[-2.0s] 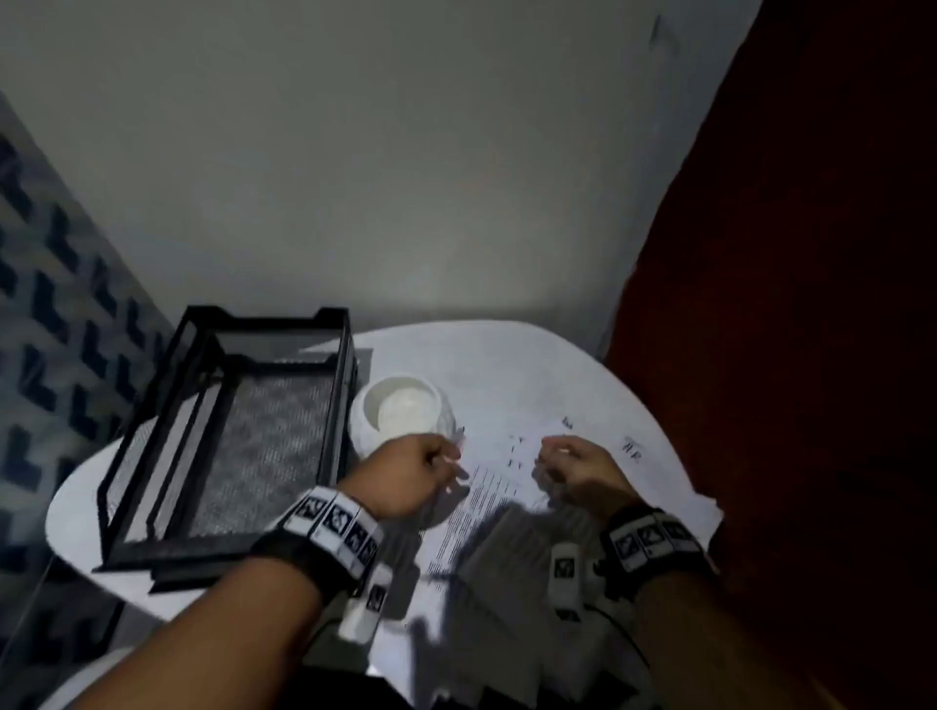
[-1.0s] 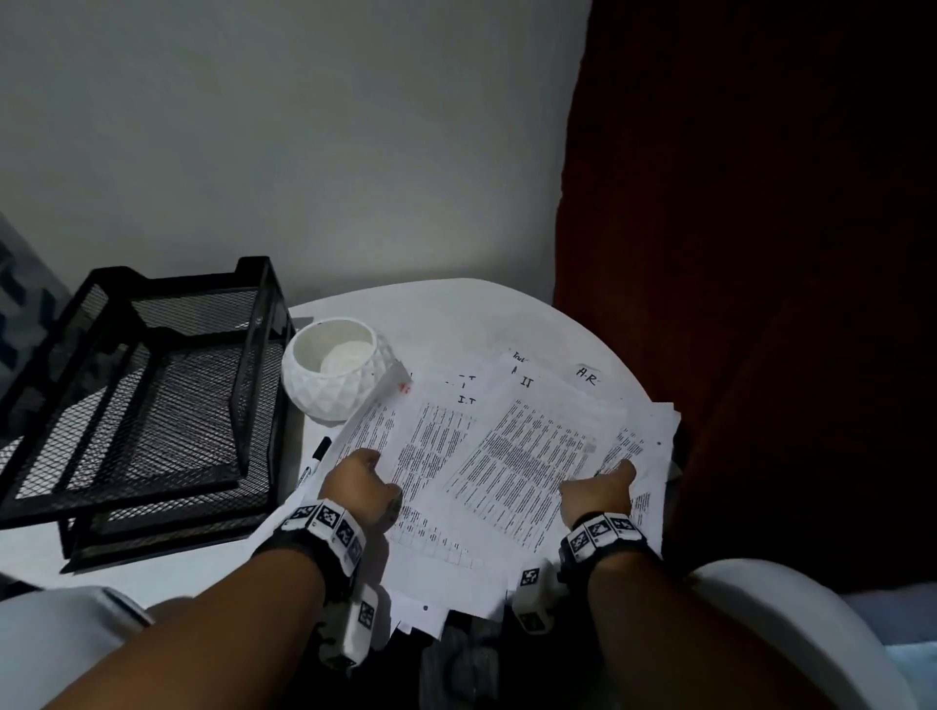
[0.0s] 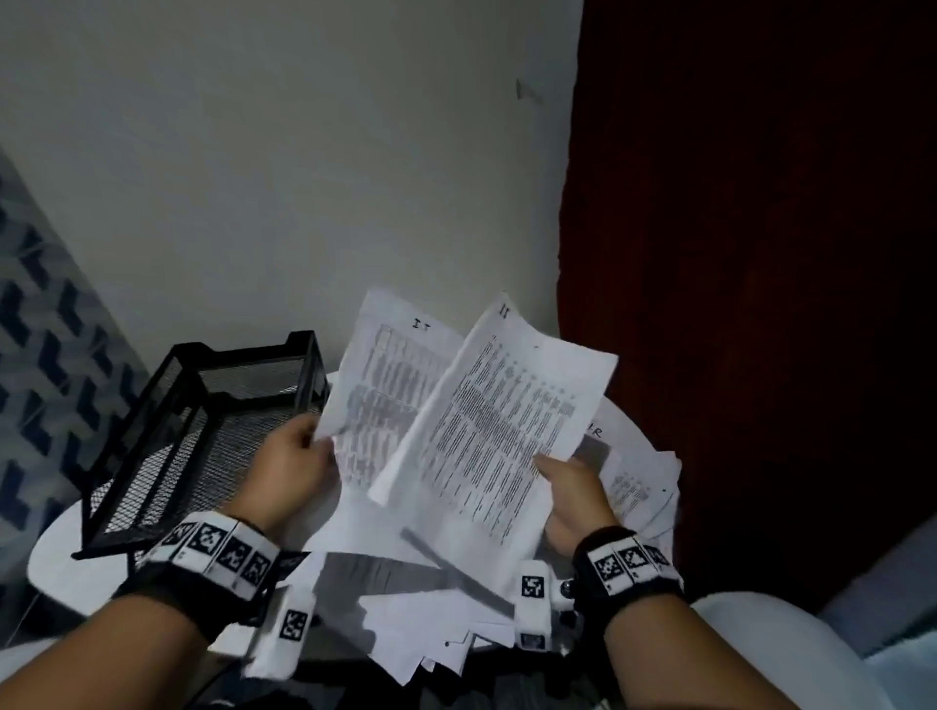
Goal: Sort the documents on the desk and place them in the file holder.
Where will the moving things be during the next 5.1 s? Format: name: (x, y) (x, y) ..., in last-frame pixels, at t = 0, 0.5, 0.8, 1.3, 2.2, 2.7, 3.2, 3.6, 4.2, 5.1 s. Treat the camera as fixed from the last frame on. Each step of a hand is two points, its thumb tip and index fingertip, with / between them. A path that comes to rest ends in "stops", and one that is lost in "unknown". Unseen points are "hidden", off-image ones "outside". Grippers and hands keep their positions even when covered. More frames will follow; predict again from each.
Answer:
printed sheet marked IT: (495, 439) (429, 482) (403, 471) (384, 462) (378, 448) hidden hidden hidden hidden hidden
printed sheet marked Admin: (517, 461) (517, 461) (521, 486) (523, 479) (460, 435) (406, 461) (375, 449) (367, 448) (331, 452) (312, 380)
printed papers marked H.R. in black: (603, 454) (603, 454) (603, 454) (603, 454) (603, 454) (603, 454) (574, 499) (567, 493) (562, 457) (464, 416)
left hand: (329, 442)/(345, 440) (363, 462)/(367, 464) (343, 449)/(351, 456) (328, 453)/(335, 459) (350, 449)/(366, 453) (395, 461)/(393, 464) (346, 464)/(347, 466) (347, 466)/(346, 467) (334, 465)/(340, 458) (382, 459)/(377, 444)
right hand: (531, 461)/(525, 451) (483, 482)/(474, 473) (555, 518)/(605, 518) (591, 514)/(585, 489) (537, 490)/(525, 468) (495, 512)/(485, 493) (572, 542)/(604, 556) (611, 534)/(607, 539) (618, 476)/(610, 454) (499, 483)/(493, 450)

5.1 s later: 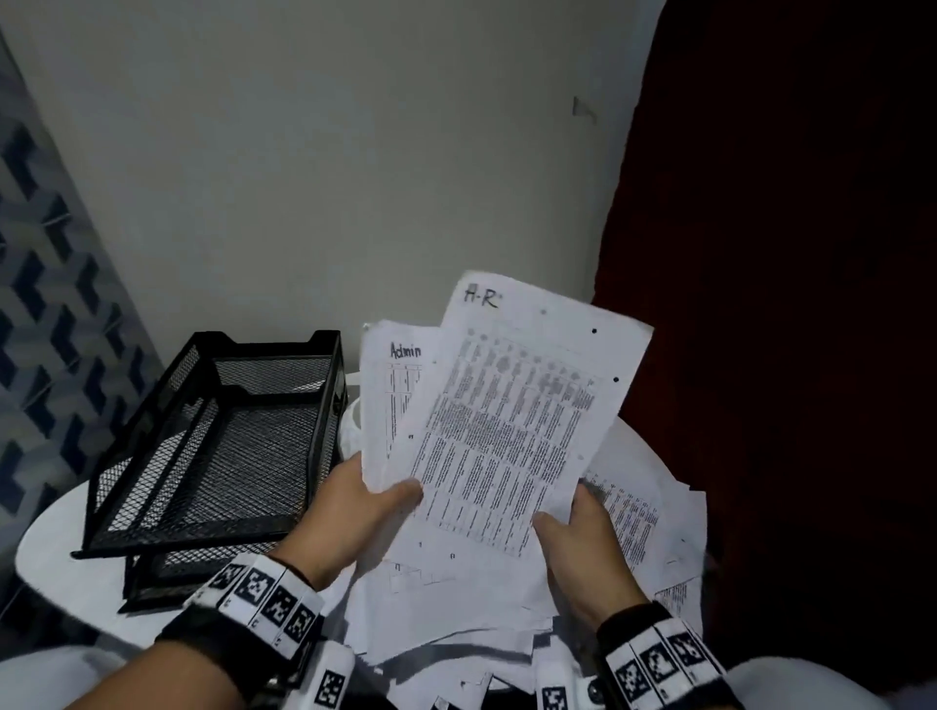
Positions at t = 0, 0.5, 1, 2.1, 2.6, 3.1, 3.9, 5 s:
printed papers marked H.R. in black: (505, 439) (506, 460) (472, 516) (217, 397) (249, 438) (254, 429) (238, 435) (238, 435)
unlabelled printed sheet: (627, 524) (627, 524) (627, 524) (627, 524) (627, 524) (627, 524) (588, 529) (554, 474)
left hand: (420, 480)/(415, 463) (412, 503)/(413, 479) (409, 528)/(423, 485) (127, 441)/(132, 438) (159, 448)/(158, 451) (162, 432)/(163, 420) (389, 469)/(392, 469) (414, 497)/(414, 492)
right hand: (536, 515)/(532, 478) (544, 476)/(559, 459) (512, 540)/(516, 537) (499, 504)/(523, 500) unknown

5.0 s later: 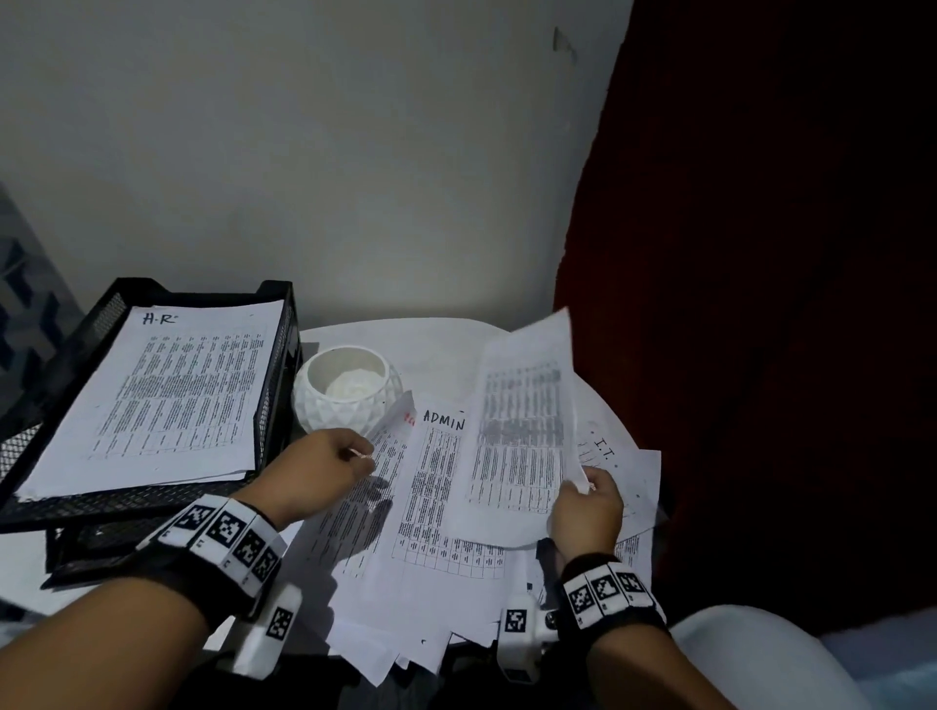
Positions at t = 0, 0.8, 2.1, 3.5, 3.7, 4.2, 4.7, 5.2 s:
unlabelled printed sheet: (520, 436) (384, 429) (397, 452) hidden hidden hidden hidden hidden
printed sheet marked ADMIN: (432, 505) hidden hidden (328, 341) (331, 331) (337, 305) (326, 303) (323, 298)
unlabelled printed sheet: (351, 520) (484, 509) (487, 532) (421, 424) (406, 436) (362, 427) stops
left hand: (375, 461)/(375, 455) (327, 433)/(323, 445) (329, 429)/(338, 415) (351, 411)/(362, 389) (349, 391)/(354, 389) (308, 422)/(318, 419) (306, 417)/(310, 415) (305, 417)/(308, 415)
right hand: (572, 486)/(572, 473) (497, 514)/(515, 511) (489, 497)/(489, 491) (488, 471)/(487, 462) (468, 481)/(474, 469) (475, 534)/(519, 523) (525, 527)/(521, 511) (446, 532)/(512, 515)

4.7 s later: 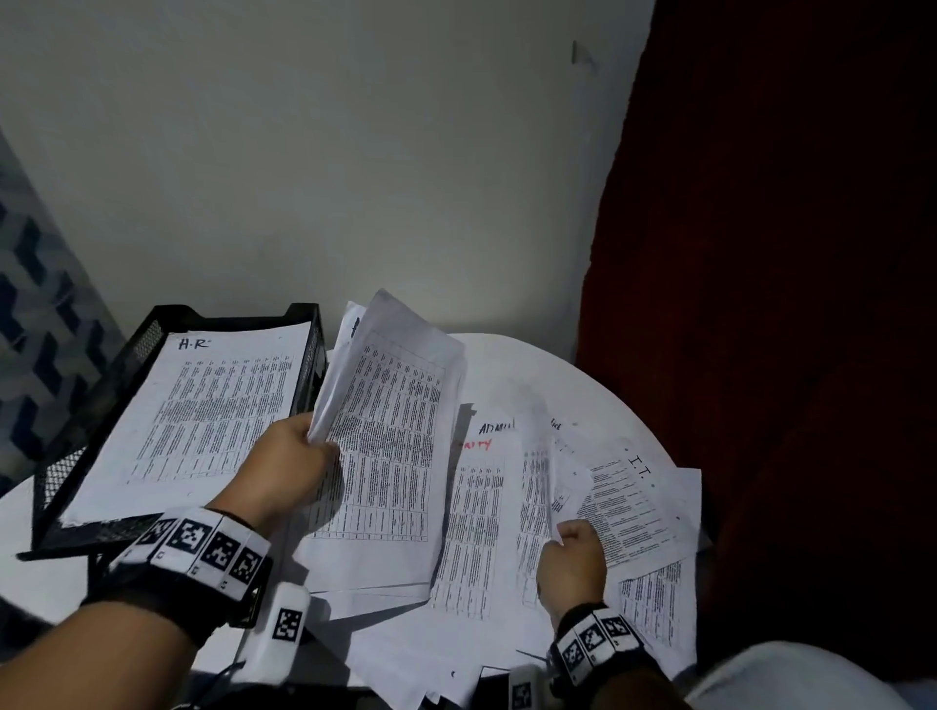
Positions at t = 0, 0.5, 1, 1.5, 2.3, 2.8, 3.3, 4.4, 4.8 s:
printed sheet marked ADMIN: (351, 325) (348, 320) (321, 308) (323, 319) hidden hidden hidden hidden hidden
unlabelled printed sheet: (384, 447) (389, 448) (362, 434) (374, 402) hidden hidden hidden hidden hidden
printed papers marked SECURITY in red: (490, 534) (490, 538) (497, 485) (504, 414) (457, 434) (452, 476) (456, 478) (170, 399) (194, 421)
left hand: (333, 441)/(337, 439) (332, 441)/(334, 438) (305, 427)/(316, 428) (342, 441)/(348, 434) (397, 444)/(398, 420) (375, 468)/(405, 427) (379, 515)/(407, 496) (69, 405)/(81, 393) (103, 438)/(97, 404)
right hand: (558, 552)/(553, 535) (476, 557)/(544, 538) (565, 514)/(556, 498) (570, 482)/(567, 448) (517, 471)/(522, 457) (511, 483)/(513, 457) (506, 519)/(508, 509) (502, 479)/(493, 479) (493, 491)/(467, 466)

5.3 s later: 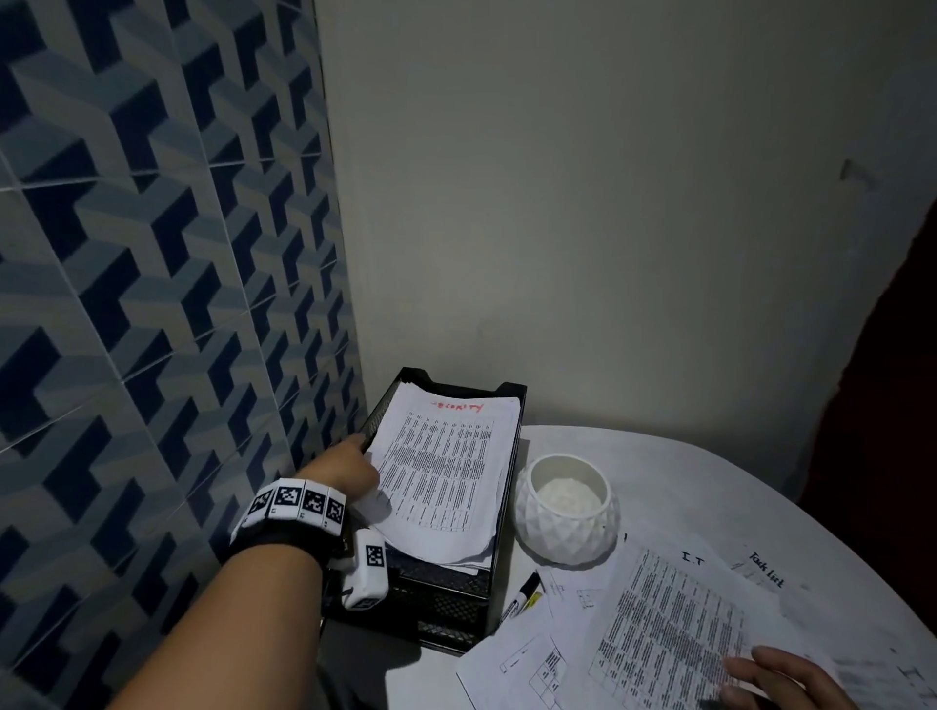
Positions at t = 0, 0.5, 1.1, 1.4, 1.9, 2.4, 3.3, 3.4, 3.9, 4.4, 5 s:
printed sheet marked I.T: (666, 632) (666, 632) (666, 632) (673, 651) (718, 611) (615, 515) (588, 531) (587, 529) (569, 516) (609, 513) (634, 558)
printed sheet marked TASKLIST: hidden hidden hidden hidden hidden (782, 668) (782, 668) (782, 668) (725, 620) (812, 633) outside
left hand: (367, 473)/(371, 451) (356, 482)/(369, 462) (566, 515)/(556, 494) (607, 590)/(600, 577) (619, 593)/(612, 575) (569, 521)/(567, 526) (561, 526)/(561, 528) (558, 524)/(557, 528) (540, 507)/(540, 515) (564, 504)/(563, 505) (583, 548)/(598, 527)
right hand: (636, 695)/(591, 686) (768, 671)/(745, 660) outside outside outside/(817, 670) (721, 680)/(717, 664) (686, 691)/outside (685, 685)/(687, 707) (682, 650)/(711, 680) (829, 664)/(808, 634) outside

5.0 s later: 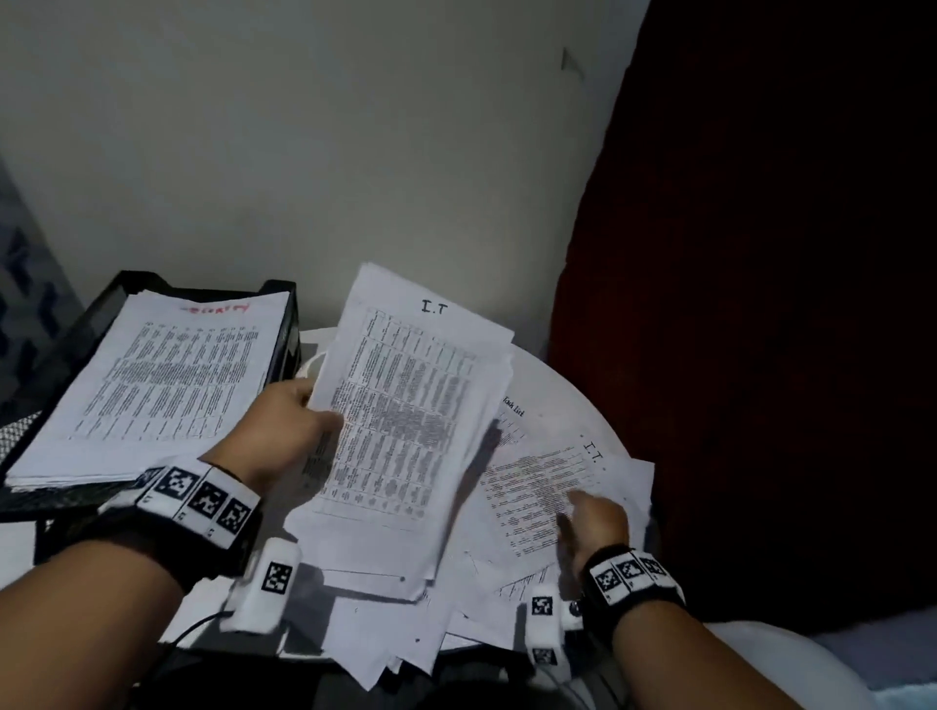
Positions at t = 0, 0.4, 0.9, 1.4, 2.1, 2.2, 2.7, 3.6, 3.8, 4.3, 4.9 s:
printed sheet marked I.T: (398, 422) (384, 421) (325, 400) (434, 318) (404, 308) (400, 309) (393, 306) hidden hidden hidden hidden
printed sheet marked TASKLIST: (373, 583) (370, 549) (312, 526) hidden hidden hidden hidden hidden hidden hidden hidden
hole-punched sheet marked I.T.: (542, 498) (543, 485) (497, 408) (396, 463) (345, 418) (341, 417) (331, 422) hidden hidden hidden hidden
printed sheet marked Task List: (515, 420) (515, 420) hidden hidden (490, 457) (490, 458) (533, 447) (401, 435) (376, 407) (363, 404) (330, 387)
printed sheet marked H.R. in blue: hidden hidden hidden hidden hidden hidden (439, 469) (439, 469) (439, 469) (467, 473) (500, 430)
left hand: (339, 421)/(352, 398) (331, 415)/(337, 398) (277, 394)/(301, 381) (371, 400)/(383, 391) (316, 394)/(324, 372) (312, 394)/(321, 374) (305, 390)/(314, 379) (342, 420)/(355, 418) (319, 395)/(329, 397) (311, 393)/(314, 402) (283, 378)/(294, 389)
right hand: (558, 497)/(562, 508) (566, 521)/(579, 549) (578, 409)/(575, 404) (476, 466)/(475, 457) (490, 484)/(542, 493) (512, 485)/(534, 492) (586, 460)/(575, 451) (477, 470)/(472, 459) (524, 488)/(523, 489) (542, 458)/(538, 466) (594, 397)/(584, 396)

